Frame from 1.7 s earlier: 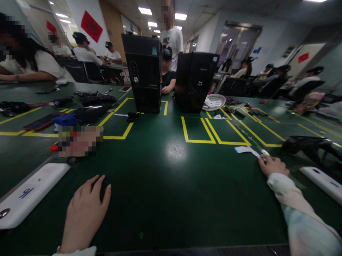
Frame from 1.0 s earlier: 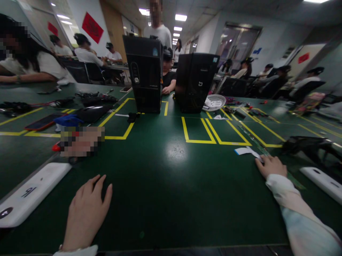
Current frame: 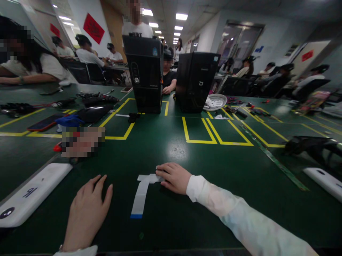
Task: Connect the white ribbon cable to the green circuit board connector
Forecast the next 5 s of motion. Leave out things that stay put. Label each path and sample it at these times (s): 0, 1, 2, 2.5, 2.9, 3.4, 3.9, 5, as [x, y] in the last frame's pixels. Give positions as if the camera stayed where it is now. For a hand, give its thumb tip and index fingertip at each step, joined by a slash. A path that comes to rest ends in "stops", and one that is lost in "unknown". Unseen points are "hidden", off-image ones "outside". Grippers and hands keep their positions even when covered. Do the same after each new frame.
white ribbon cable: [143, 186] [141, 194] stops
long green circuit board: [267, 153] [267, 153] [250, 147] [205, 147] [174, 154] [174, 156] [168, 157] [156, 155]
left hand: [111, 186]/[105, 176] [113, 185]/[106, 175] [114, 183]/[109, 173] [114, 181]/[110, 172] [113, 181]/[110, 172] [113, 180]/[110, 172] [113, 180]/[110, 172] [132, 188]/[135, 173]
right hand: [162, 183]/[156, 173] [177, 169]/[171, 159] [244, 151]/[251, 149] [210, 157]/[209, 150] [185, 166]/[181, 156] [195, 164]/[192, 156] [194, 169]/[191, 159] [186, 170]/[179, 162]

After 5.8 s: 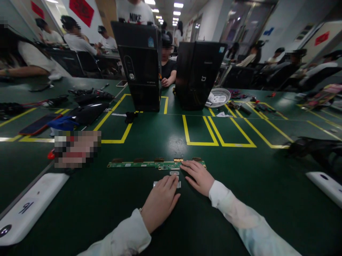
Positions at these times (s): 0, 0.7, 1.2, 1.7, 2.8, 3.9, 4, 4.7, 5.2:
white ribbon cable: [158, 184] [161, 184] [161, 183] [165, 192] [164, 192] [240, 166] [243, 163] [249, 152] [250, 151]
long green circuit board: [157, 164] [157, 162] [157, 163] [156, 165] [155, 168] [253, 165] [258, 165] [266, 157] [267, 156]
left hand: [179, 195]/[180, 180] [184, 196]/[180, 177] [181, 195]/[182, 177] [177, 191]/[179, 176] [140, 191]/[144, 177] stops
right hand: [186, 177]/[179, 167] [186, 177]/[180, 167] [186, 178]/[179, 167] [186, 178]/[179, 167] [177, 188]/[170, 176] [251, 175]/[256, 170] [253, 171]/[259, 168] [260, 159]/[265, 159] [262, 159]/[266, 158]

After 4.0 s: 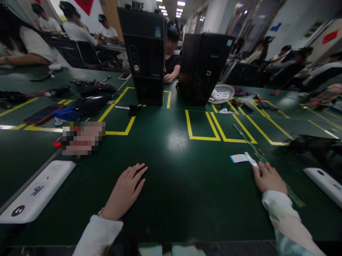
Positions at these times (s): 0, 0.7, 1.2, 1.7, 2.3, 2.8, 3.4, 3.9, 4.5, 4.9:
white ribbon cable: [244, 158] [250, 147] [251, 147] [224, 146] [192, 146] [153, 195] stops
long green circuit board: [260, 156] [268, 150] [269, 149] [273, 152] [273, 152] [273, 152] [273, 152] [270, 151] [260, 162] [243, 156]
right hand: [253, 165]/[259, 163] [260, 154]/[265, 154] [262, 155]/[266, 154] unknown

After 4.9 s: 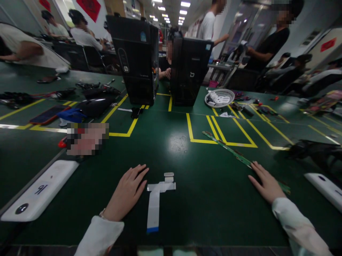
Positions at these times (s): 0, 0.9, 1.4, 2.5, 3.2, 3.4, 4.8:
white ribbon cable: [154, 196] [154, 196] [154, 196] [163, 189] [160, 175] [159, 174] [161, 179]
long green circuit board: [243, 159] [164, 150] [157, 155] [160, 156] [157, 153] [157, 153] [160, 155]
left hand: [146, 182]/[149, 168] [145, 182]/[148, 168] [146, 181]/[149, 168] [180, 194]/[178, 174] [186, 189]/[177, 168] [185, 188]/[177, 168] [147, 178]/[148, 165]
right hand: [249, 176]/[250, 164] [177, 168]/[175, 154] [176, 173]/[172, 158] [187, 170]/[180, 159] stops

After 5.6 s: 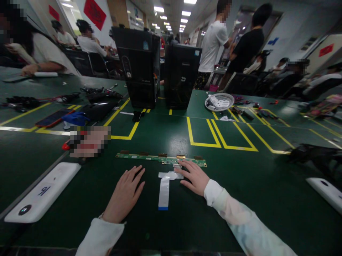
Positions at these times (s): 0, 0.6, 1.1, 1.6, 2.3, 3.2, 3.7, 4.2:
white ribbon cable: [165, 183] [214, 186] [233, 175] [250, 159] [250, 155] [201, 159] [152, 196] [147, 200]
long green circuit board: [161, 159] [220, 167] [253, 175] [268, 162] [269, 159] [272, 163] stops
right hand: [181, 182]/[175, 170] [232, 194]/[226, 181] [246, 191]/[251, 183] [261, 170]/[266, 170] [261, 164]/[266, 167] [216, 166]/[213, 158] [174, 194]/[166, 183] [169, 197]/[161, 186]

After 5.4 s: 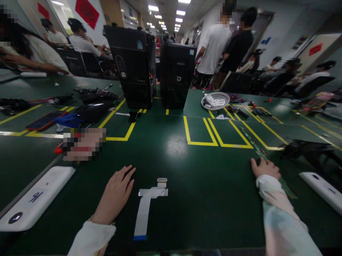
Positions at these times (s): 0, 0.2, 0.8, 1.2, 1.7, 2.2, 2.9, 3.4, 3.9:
white ribbon cable: [145, 201] [145, 201] [145, 201] [145, 201] [145, 201] [145, 201] [145, 201] [146, 190] [156, 180]
long green circuit board: [262, 156] [252, 154] [223, 158] [199, 155] [166, 163] [155, 162] stops
right hand: [252, 158]/[261, 159] [246, 161]/[254, 157] [233, 171]/[229, 161] [210, 168]/[206, 158] [179, 178]/[176, 166] [166, 179]/[164, 165] [182, 177]/[178, 165] stops

